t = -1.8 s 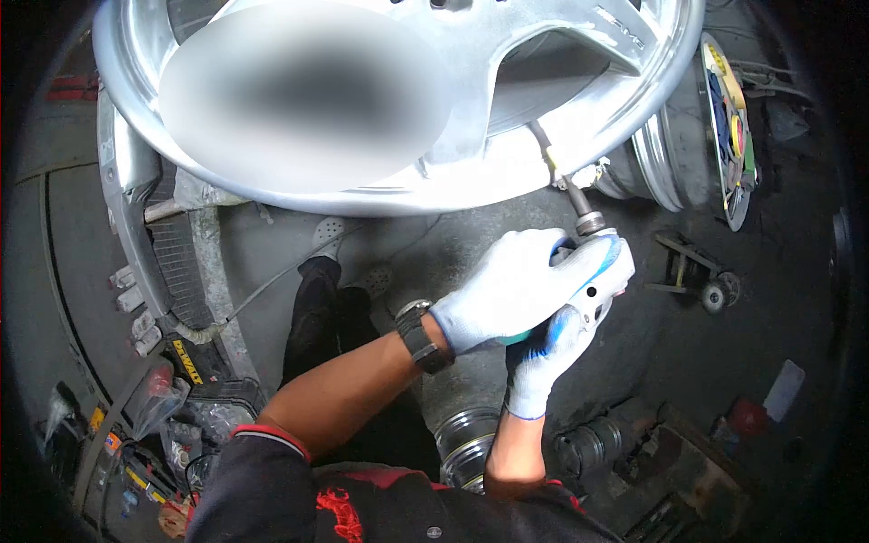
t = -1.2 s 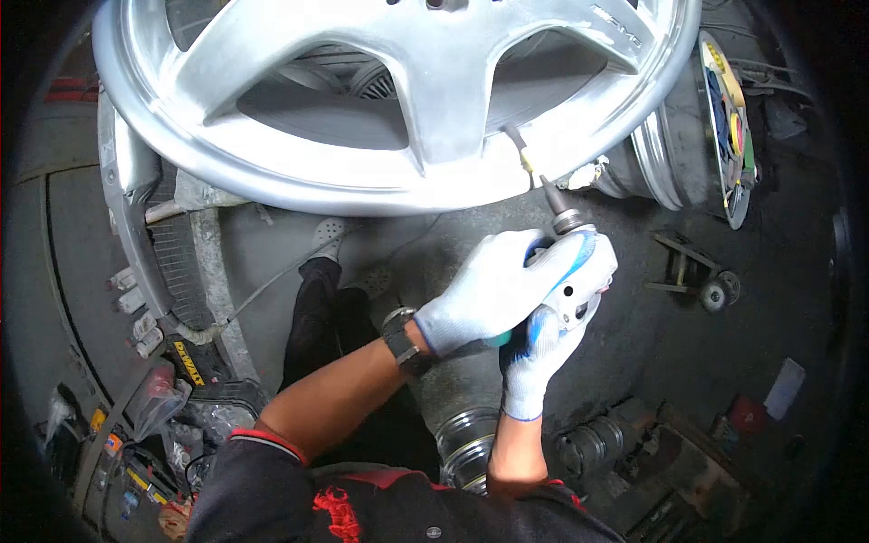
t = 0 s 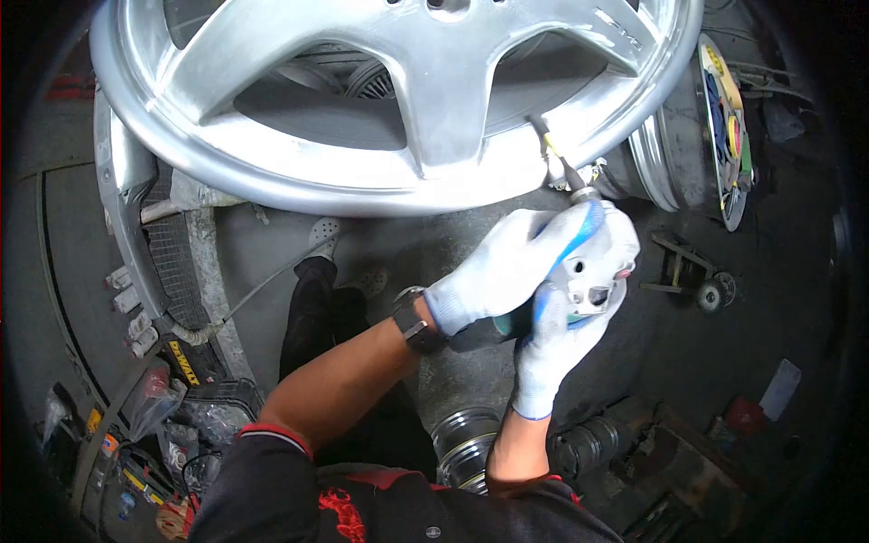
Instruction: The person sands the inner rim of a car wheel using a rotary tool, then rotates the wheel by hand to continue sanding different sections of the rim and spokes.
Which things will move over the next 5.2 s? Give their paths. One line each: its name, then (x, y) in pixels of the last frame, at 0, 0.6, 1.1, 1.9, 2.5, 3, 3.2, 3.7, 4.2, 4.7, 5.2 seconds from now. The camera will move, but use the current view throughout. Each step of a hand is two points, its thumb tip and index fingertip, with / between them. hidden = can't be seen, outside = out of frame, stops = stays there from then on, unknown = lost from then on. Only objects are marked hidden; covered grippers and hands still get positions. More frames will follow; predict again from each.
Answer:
rotary grinder with sanding bit: (595, 248) (578, 250) (576, 271) (585, 265) (613, 258) (600, 248) (610, 237) (588, 244) (611, 254) (575, 275) (585, 278)
left hand: (574, 252)/(577, 216) (563, 238)/(562, 236) (561, 251)/(559, 248) (572, 236)/(573, 247) (593, 237)/(584, 241) (570, 242)/(584, 208) (585, 237)/(603, 196) (567, 260)/(592, 200) (596, 234)/(588, 240) (566, 259)/(558, 256) (584, 245)/(551, 267)
right hand: (539, 287)/(611, 256) (529, 289)/(596, 249) (542, 307)/(593, 264) (543, 299)/(602, 267) (583, 297)/(611, 254) (547, 284)/(613, 249) (556, 271)/(627, 244) (535, 280)/(609, 243) (575, 288)/(617, 255) (543, 311)/(586, 266) (560, 299)/(587, 268)

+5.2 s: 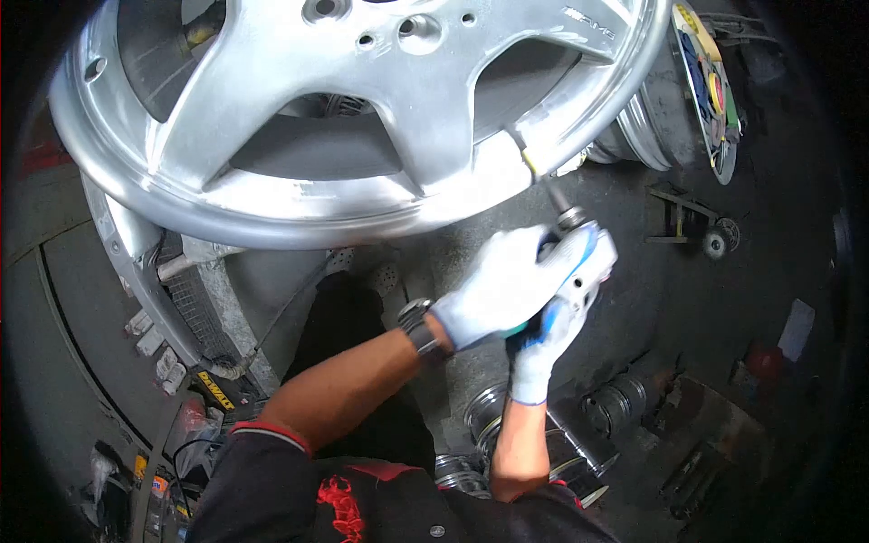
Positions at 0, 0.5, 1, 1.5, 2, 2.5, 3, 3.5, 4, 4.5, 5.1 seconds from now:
rotary grinder with sanding bit: (585, 266) (563, 277) (607, 261) (616, 255) (614, 260) (613, 256) (567, 294) (520, 298) (486, 322) (453, 337) (466, 330)
left hand: (580, 240)/(553, 259) (559, 244)/(532, 271) (605, 238)/(572, 258) (615, 259)/(572, 258) (613, 266)/(573, 266) (612, 262)/(574, 267) (554, 298)/(551, 289) (490, 282)/(505, 271) (440, 296)/(490, 289) (383, 291)/(479, 301) (377, 293)/(456, 283)
right hand: (564, 290)/(587, 252) (549, 300)/(569, 258) (594, 287)/(592, 251) (606, 297)/(595, 253) (603, 302)/(592, 262) (597, 299)/(597, 250) (512, 317)/(568, 280) (471, 357)/(530, 289) (469, 362)/(511, 295) (458, 347)/(481, 303) (468, 355)/(498, 306)

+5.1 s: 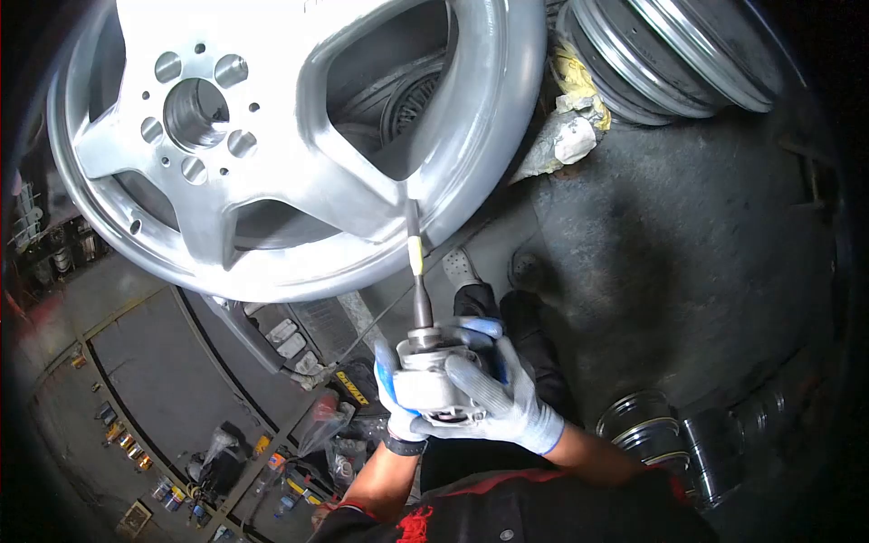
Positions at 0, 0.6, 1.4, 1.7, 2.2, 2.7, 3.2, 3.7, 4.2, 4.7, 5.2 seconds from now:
rotary grinder with sanding bit: (430, 376) (453, 366) (509, 306) (496, 313) (484, 291) (481, 310) (498, 302) (485, 304) (505, 308) (547, 271) (553, 263)
left hand: (355, 334)/(429, 325) (378, 327)/(457, 313) (406, 290)/(464, 269) (446, 302)/(438, 256) (467, 312)/(406, 240) (451, 334)/(412, 267) (444, 343)/(409, 271) (451, 335)/(412, 264) (449, 338)/(424, 275) (482, 299)/(481, 276) (487, 296)/(484, 268)
right hand: (434, 401)/(446, 358) (438, 412)/(458, 339) (472, 378)/(522, 287) (428, 401)/(536, 272) (428, 366)/(552, 249) (455, 342)/(544, 262) (489, 352)/(571, 262) (439, 355)/(576, 259) (513, 362)/(578, 279) (534, 339)/(601, 256) (538, 334)/(612, 252)

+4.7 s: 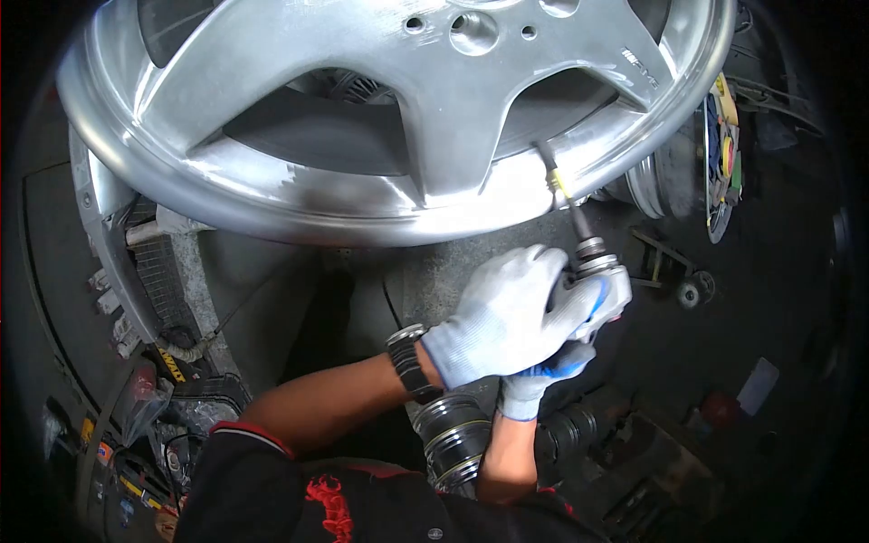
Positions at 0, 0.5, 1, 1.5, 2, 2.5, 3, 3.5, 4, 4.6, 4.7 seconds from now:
rotary grinder with sanding bit: (602, 282) (607, 279) (650, 250) (578, 291) (586, 294) (590, 296) (560, 305) (531, 320) (504, 341) (456, 356) (447, 343)
left hand: (581, 291)/(558, 274) (590, 290)/(561, 269) (626, 259)/(601, 243) (565, 307)/(545, 284) (583, 312)/(548, 295) (581, 316)/(550, 299) (557, 319)/(529, 313) (521, 321)/(518, 298) (494, 322)/(505, 302) (447, 314)/(459, 313) (416, 288)/(448, 305)
right hand: (582, 322)/(593, 280) (586, 319)/(600, 279) (628, 308)/(631, 268) (553, 317)/(572, 308) (558, 346)/(569, 310) (584, 364)/(574, 290) (533, 351)/(535, 307) (479, 355)/(523, 310) (425, 377)/(511, 322) (393, 405)/(496, 331) (389, 393)/(495, 317)

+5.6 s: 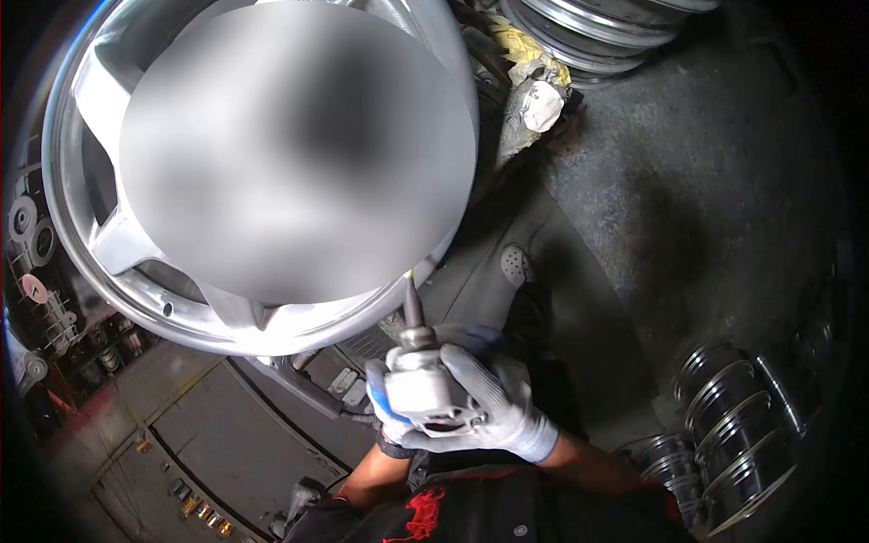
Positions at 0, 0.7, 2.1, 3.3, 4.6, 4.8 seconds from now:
rotary grinder with sanding bit: (424, 381) (449, 402) (593, 298) (584, 203) (538, 192) (537, 111)
left hand: (359, 362)/(423, 334) (400, 379)/(472, 358) (483, 345)/(504, 321) (545, 292)/(548, 258) (500, 265)/(534, 231) (509, 214)/(543, 207)
right hand: (413, 430)/(438, 348) (442, 441)/(462, 376) (572, 318)/(599, 284) (623, 278)/(622, 189) (609, 270)/(582, 153) (646, 224)/(607, 108)

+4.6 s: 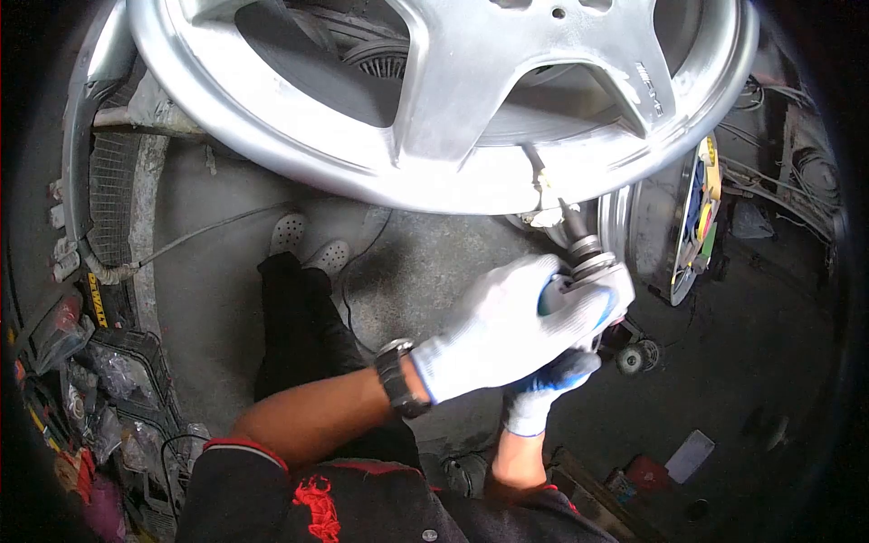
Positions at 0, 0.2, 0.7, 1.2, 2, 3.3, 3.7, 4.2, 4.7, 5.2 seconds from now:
rotary grinder with sanding bit: (599, 284) (630, 269) (652, 252) (593, 260) (617, 268) (586, 275) (613, 271) (632, 282) (554, 303) (582, 318)
left hand: (596, 300)/(566, 288) (616, 289)/(577, 284) (639, 259)/(605, 260) (574, 274)/(560, 266) (602, 277)/(577, 270) (578, 269)/(554, 273) (597, 264)/(581, 261) (615, 287)/(584, 282) (549, 313)/(527, 304) (567, 321)/(560, 305)
right hand: (601, 336)/(593, 281) (615, 331)/(609, 278) (641, 326)/(625, 269) (577, 338)/(590, 277) (604, 328)/(594, 278) (576, 344)/(568, 275) (585, 321)/(593, 281) (608, 351)/(600, 286) (528, 339)/(517, 295) (542, 336)/(557, 310)

